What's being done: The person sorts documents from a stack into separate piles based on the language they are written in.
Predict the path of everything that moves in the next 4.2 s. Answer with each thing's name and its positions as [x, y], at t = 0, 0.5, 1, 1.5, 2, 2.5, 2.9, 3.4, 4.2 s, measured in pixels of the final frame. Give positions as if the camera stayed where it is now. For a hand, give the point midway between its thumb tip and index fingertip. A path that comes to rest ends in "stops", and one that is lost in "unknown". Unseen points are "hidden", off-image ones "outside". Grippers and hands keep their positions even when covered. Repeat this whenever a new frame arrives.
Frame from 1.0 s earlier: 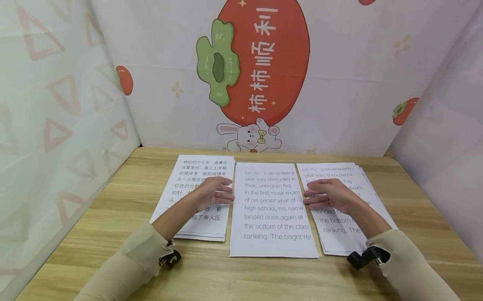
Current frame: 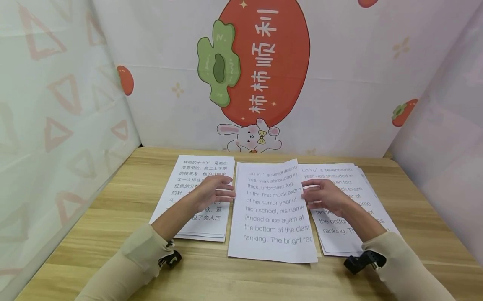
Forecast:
white sheet with English text: [269, 208] [270, 203] [269, 205] [265, 203] [278, 195] [306, 199] [325, 203] [338, 205] [349, 206]
left hand: [230, 181] [231, 183] [229, 188] [231, 188] [242, 178] [265, 176] [282, 176] [295, 179] [315, 190]
right hand: [303, 191] [303, 189] [304, 191] [302, 193] [317, 182] [339, 181] [351, 181] unknown

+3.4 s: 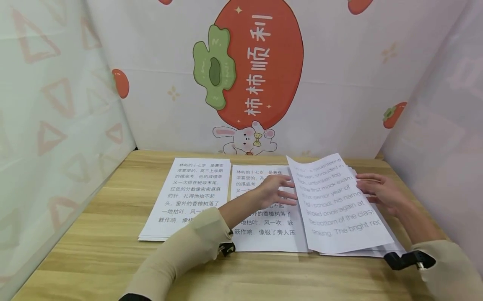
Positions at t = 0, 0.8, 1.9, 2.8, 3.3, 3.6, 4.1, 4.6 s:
white sheet with English text: [332, 205] [343, 206] stops
left hand: [290, 180] [310, 191] [286, 188] [240, 185] [231, 185] [228, 184] [224, 181] [221, 180]

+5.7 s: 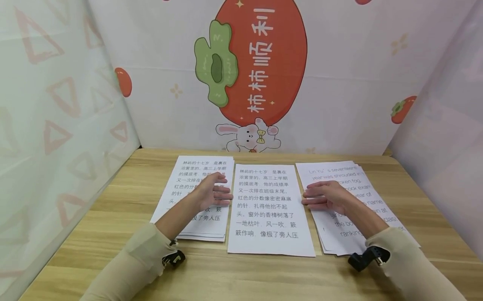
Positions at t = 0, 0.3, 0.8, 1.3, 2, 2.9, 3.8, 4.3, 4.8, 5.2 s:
white sheet with Chinese text: [268, 207] [273, 207] [270, 207] [268, 207] [269, 209] [264, 202] [264, 196] [256, 188] [240, 181] [226, 181]
left hand: [225, 180] [224, 179] [224, 179] [224, 179] [236, 192] [228, 184] [231, 188] [220, 183] [204, 179] [191, 175]
right hand: [308, 190] [310, 189] [309, 189] [308, 190] [307, 191] [296, 190] [292, 183] [291, 182] [275, 177] [262, 176]

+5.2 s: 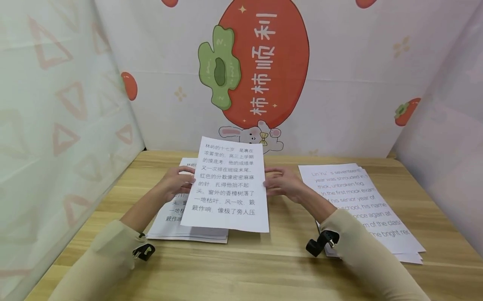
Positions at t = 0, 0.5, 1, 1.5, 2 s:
white sheet with Chinese text: [229, 182] [215, 185] [204, 187] [199, 191] [197, 194]
left hand: [195, 177] [181, 175] [171, 177] [166, 179] [163, 178]
right hand: [264, 178] [250, 178] [239, 181] [232, 183] [231, 184]

